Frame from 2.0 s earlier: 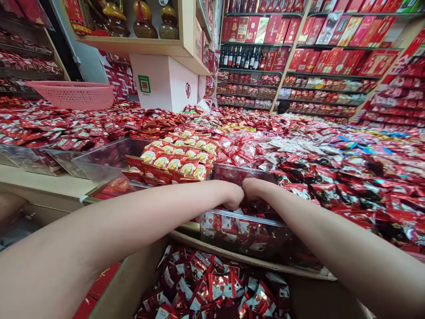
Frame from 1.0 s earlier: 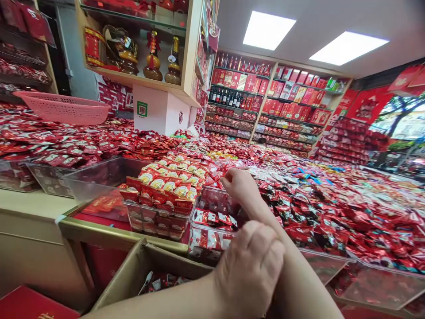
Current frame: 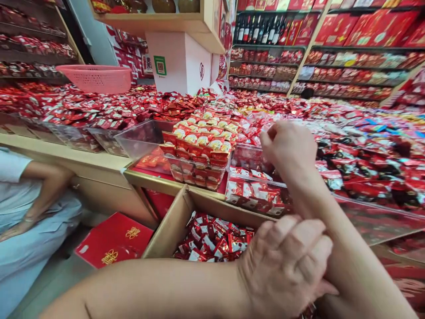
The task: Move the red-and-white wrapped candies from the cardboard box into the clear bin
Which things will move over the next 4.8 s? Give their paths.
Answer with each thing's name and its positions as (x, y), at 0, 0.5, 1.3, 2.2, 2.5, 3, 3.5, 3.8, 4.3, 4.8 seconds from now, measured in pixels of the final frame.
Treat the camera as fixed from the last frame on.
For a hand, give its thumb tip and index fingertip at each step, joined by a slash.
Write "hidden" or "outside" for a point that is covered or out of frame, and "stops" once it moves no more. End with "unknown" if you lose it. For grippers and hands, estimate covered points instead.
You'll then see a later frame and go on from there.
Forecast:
red-and-white wrapped candy: hidden hidden (242, 190) (236, 170) (236, 171) hidden hidden hidden hidden hidden
red-and-white wrapped candy: hidden hidden hidden hidden hidden hidden hidden (246, 224) (243, 219) (258, 151)
left hand: (341, 296)/(335, 250) (202, 203)/(205, 206) (208, 230)/(219, 206) (202, 217)/(207, 212) (201, 218)/(205, 216) (198, 240)/(206, 233) (230, 253)/(238, 232) (243, 230)/(251, 219) (244, 205)/(248, 198) (234, 186)/(237, 185)
right hand: (266, 133)/(268, 140) (217, 243)/(212, 236) (248, 184)/(242, 185) (236, 177)/(236, 172) (236, 174)/(236, 175) (250, 238)/(252, 251) (247, 251)/(241, 241) (247, 235)/(250, 244) (246, 222)/(246, 226) (261, 156)/(264, 159)

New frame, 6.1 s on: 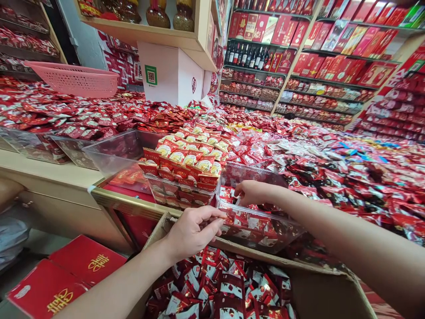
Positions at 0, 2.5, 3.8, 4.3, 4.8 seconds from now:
red-and-white wrapped candy: hidden hidden (288, 184) (269, 205) hidden
right hand: (241, 207)/(235, 196) (248, 302)/(245, 308) (288, 186)/(288, 168) (271, 209)/(265, 203) unknown

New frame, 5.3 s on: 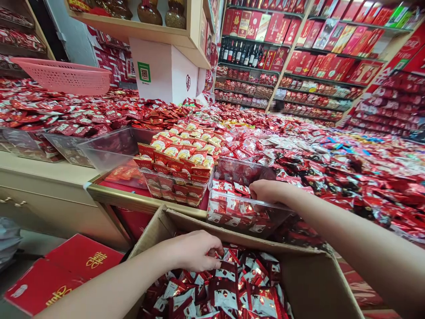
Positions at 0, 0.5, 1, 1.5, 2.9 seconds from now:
left hand: (219, 267)/(218, 262) (218, 267)/(218, 262) (216, 269)/(216, 260) (215, 272)/(214, 263) (194, 269)/(198, 259)
right hand: (259, 211)/(255, 203) (254, 205)/(248, 202) (249, 205)/(250, 209) (241, 221)/(239, 221) (239, 194)/(249, 199)

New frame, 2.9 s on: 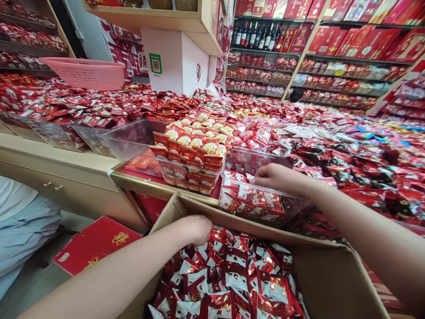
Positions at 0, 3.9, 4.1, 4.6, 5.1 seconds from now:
red-and-white wrapped candy: hidden hidden hidden (231, 254) (257, 203)
left hand: (206, 250)/(209, 241) (223, 284)/(210, 281) (205, 263)/(209, 264) (236, 265)/(243, 238) (223, 288)/(239, 256)
right hand: (252, 182)/(262, 188) (244, 264)/(244, 267) (245, 273)/(240, 269) (237, 251)/(243, 256) (270, 203)/(265, 199)

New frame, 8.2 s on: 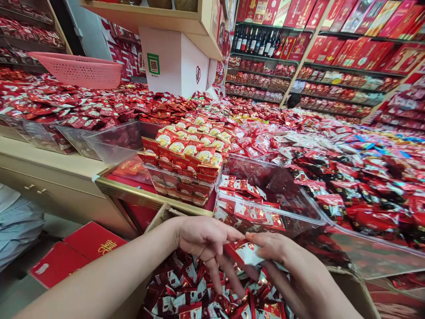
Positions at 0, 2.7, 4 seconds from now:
right hand: (265, 260)/(255, 257) (251, 299)/(245, 287) (241, 318)/(239, 299)

